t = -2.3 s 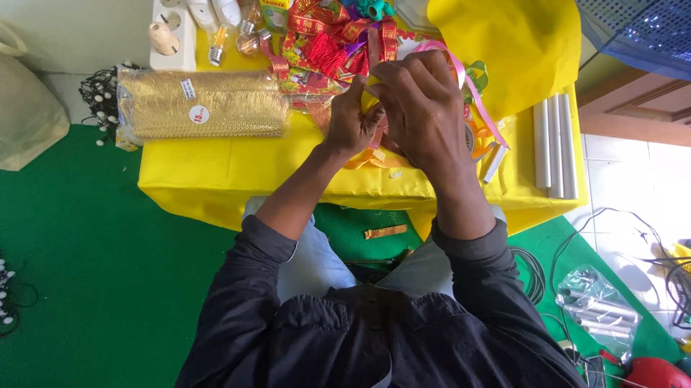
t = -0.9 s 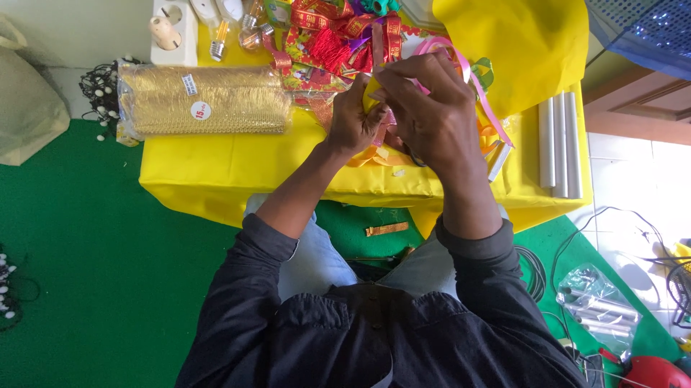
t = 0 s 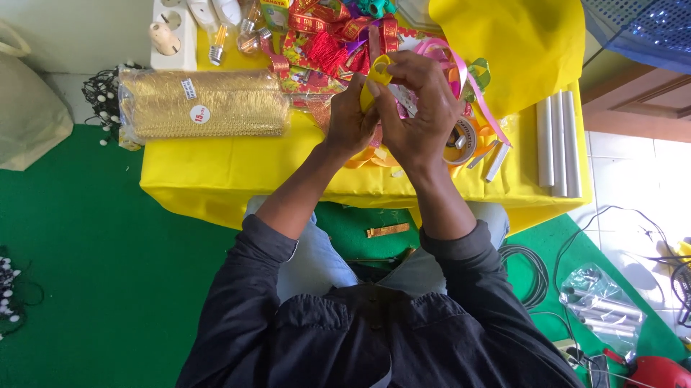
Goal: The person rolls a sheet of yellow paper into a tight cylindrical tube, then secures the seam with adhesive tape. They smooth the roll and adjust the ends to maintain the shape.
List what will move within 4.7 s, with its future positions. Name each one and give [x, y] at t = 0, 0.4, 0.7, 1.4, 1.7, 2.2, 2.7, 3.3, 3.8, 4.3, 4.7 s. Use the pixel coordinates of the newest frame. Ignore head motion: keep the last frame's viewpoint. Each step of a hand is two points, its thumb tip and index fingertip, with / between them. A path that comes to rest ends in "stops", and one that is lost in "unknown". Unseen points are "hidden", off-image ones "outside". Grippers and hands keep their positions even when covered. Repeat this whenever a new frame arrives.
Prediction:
yellow paper tube: [373, 86] [353, 66] [340, 58] [340, 60] [336, 50] [343, 61] [340, 62] [346, 76] [334, 79] [344, 67] [358, 71]
left hand: [387, 103]/[373, 91] [369, 75]/[372, 78] [345, 58]/[363, 59] [351, 59]/[361, 39] [353, 62]/[352, 49] [348, 77]/[358, 46] [339, 71]/[355, 42] [343, 66]/[359, 51] [326, 45]/[340, 40] [337, 43]/[347, 24] [370, 71]/[379, 34]
right hand: [373, 80]/[390, 73] [384, 73]/[393, 46] [358, 97]/[364, 58] [359, 100]/[371, 50] [356, 98]/[360, 67] [348, 118]/[348, 114] [340, 110]/[351, 82] [356, 124]/[344, 134] [342, 130]/[339, 120] [348, 100]/[359, 82] [351, 114]/[355, 109]

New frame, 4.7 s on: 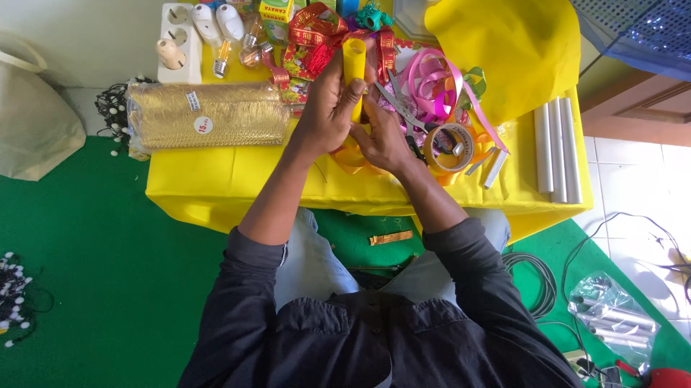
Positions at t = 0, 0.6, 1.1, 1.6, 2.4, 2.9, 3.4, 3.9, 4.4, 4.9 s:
yellow paper tube: [354, 81] [350, 84] [350, 92] [346, 92] [344, 98] [342, 97] [348, 83] [336, 62] [338, 84] [336, 90]
left hand: [364, 80]/[372, 45] [350, 75]/[341, 56] [350, 67]/[342, 61] [348, 80]/[335, 51] [339, 64]/[337, 74] [339, 66]/[343, 47] [360, 92]/[336, 52] [361, 82]/[347, 66] [336, 65]/[340, 51] [337, 83]/[345, 66]
right hand: [349, 122]/[352, 117] [342, 127]/[348, 114] [340, 130]/[343, 112] [339, 131]/[342, 113] [338, 131]/[340, 111] [337, 131]/[340, 112] [341, 124]/[345, 106] [342, 100]/[358, 83] [459, 89]/[460, 94] [378, 161]/[382, 158]

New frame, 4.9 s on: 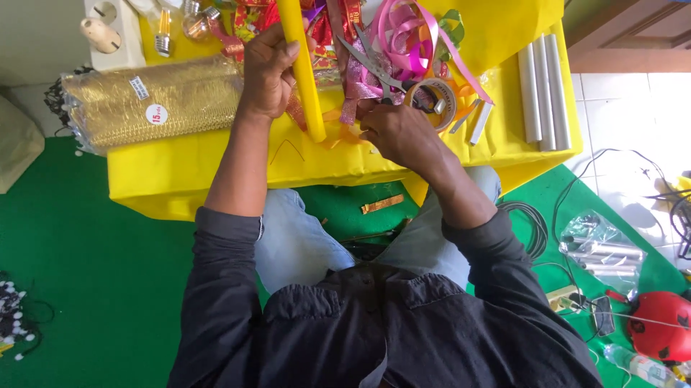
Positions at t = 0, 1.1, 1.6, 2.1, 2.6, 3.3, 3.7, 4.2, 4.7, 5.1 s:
yellow paper tube: [299, 56] [298, 46] [298, 46] [315, 58] [314, 61] [317, 66] [320, 71] [308, 55] [316, 64] [314, 61]
small piece of adhesive tape: hidden [340, 17] [340, 12] outside outside [355, 5] [357, 17] [355, 11] stops
left hand: [298, 47]/[305, 25] [294, 42]/[299, 19] [297, 40]/[310, 19] [319, 61]/[329, 44] [326, 65]/[331, 44] [328, 71]/[334, 49] [327, 78]/[338, 62] [310, 61]/[321, 44] [323, 70]/[333, 56] [323, 67]/[331, 50]
right hand: [357, 131]/[361, 126] [336, 15]/[343, 20] [336, 18]/[341, 22] [356, 5]/outside [360, 10]/[360, 8] [357, 11]/[360, 11] [357, 20]/[350, 13] [365, 1]/outside [357, 4]/[359, 4] [358, 11]/[361, 19]

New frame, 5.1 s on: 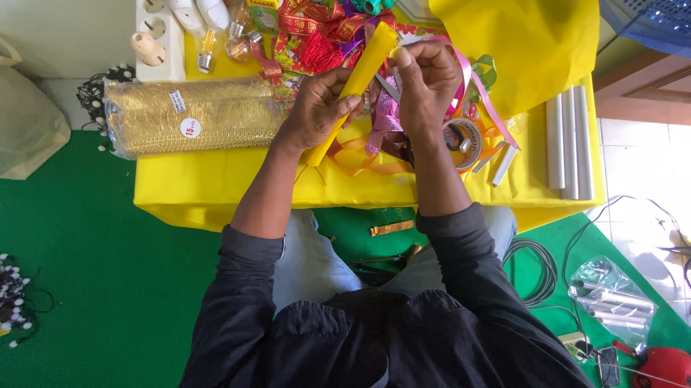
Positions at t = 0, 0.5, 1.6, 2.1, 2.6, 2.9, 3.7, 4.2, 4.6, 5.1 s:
yellow paper tube: [351, 94] [352, 96] [352, 106] [345, 88] [353, 99] [355, 100] [358, 92] [358, 90] [360, 90] [366, 96]
small piece of adhesive tape: [394, 48] [389, 51] [390, 59] [371, 36] [389, 58] hidden hidden hidden hidden hidden
left hand: [359, 100]/[368, 85] [363, 103]/[371, 83] [357, 110]/[375, 104] [350, 96]/[361, 73] [365, 109]/[372, 79] [364, 113]/[372, 81] [372, 107]/[362, 73] [372, 107]/[358, 80] [373, 107]/[358, 79] [352, 106]/[350, 65]
right hand: [400, 53]/[402, 60] [392, 52]/[398, 58] [391, 61]/[399, 53] [405, 52]/[402, 53] [394, 61]/[401, 59] [397, 66]/[396, 67] [364, 73]/[377, 70] [357, 77]/[369, 64] [358, 79]/[374, 65] [366, 77]/[381, 71]

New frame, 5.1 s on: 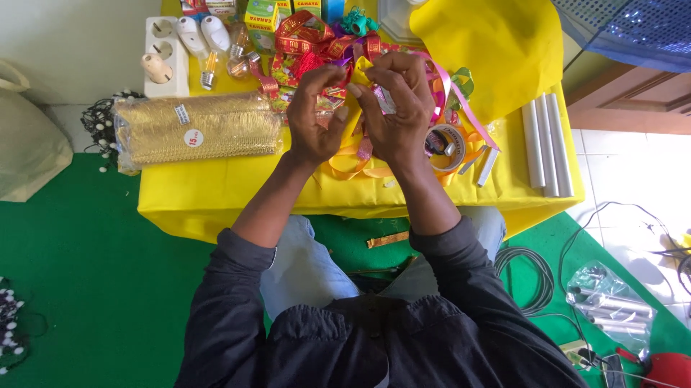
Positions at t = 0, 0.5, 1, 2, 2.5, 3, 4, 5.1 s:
left hand: [342, 107]/[339, 72] [351, 98]/[345, 78] [351, 98]/[350, 76] [351, 86]/[341, 51] [347, 85]/[356, 77] [347, 84]/[352, 79] [348, 92]/[348, 87] [350, 92]/[349, 88]
right hand: [354, 81]/[366, 75] [349, 84]/[364, 71] [351, 84]/[364, 82] [347, 86]/[360, 86] [347, 91]/[360, 90] [342, 92]/[356, 91] stops

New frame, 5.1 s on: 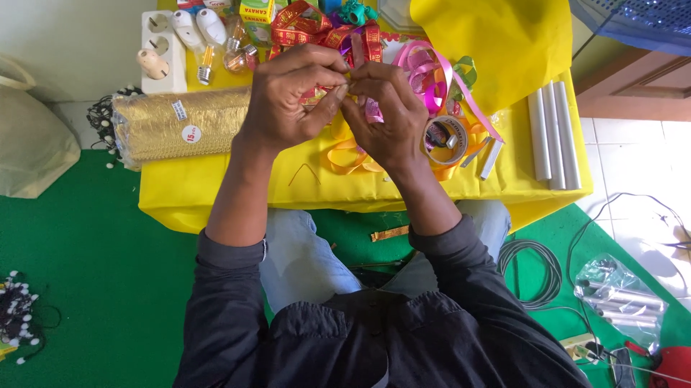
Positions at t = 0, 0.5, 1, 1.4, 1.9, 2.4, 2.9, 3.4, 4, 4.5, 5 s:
yellow paper tube: [349, 86] [349, 87] [348, 92] [348, 90] [349, 89] [350, 96] [350, 102] [347, 109] [351, 106] [350, 106] [353, 99]
left hand: [346, 87]/[346, 83] [354, 87]/[355, 52] [350, 85]/[354, 77] [344, 76]/[348, 75] [353, 80]/[353, 76] [352, 77]/[357, 80] [358, 91]/[355, 85] [353, 89]/[347, 90] [358, 93]/[363, 81] [355, 85]/[361, 73] [356, 93]/[350, 85]
right hand: [340, 92]/[353, 89] [343, 87]/[368, 79] [338, 92]/[358, 87] [336, 100]/[354, 91] [341, 97]/[361, 89] [345, 91]/[355, 84] [349, 105]/[355, 89] [347, 107]/[362, 82] [336, 118]/[351, 92] [351, 110]/[356, 85] [353, 96]/[357, 87]

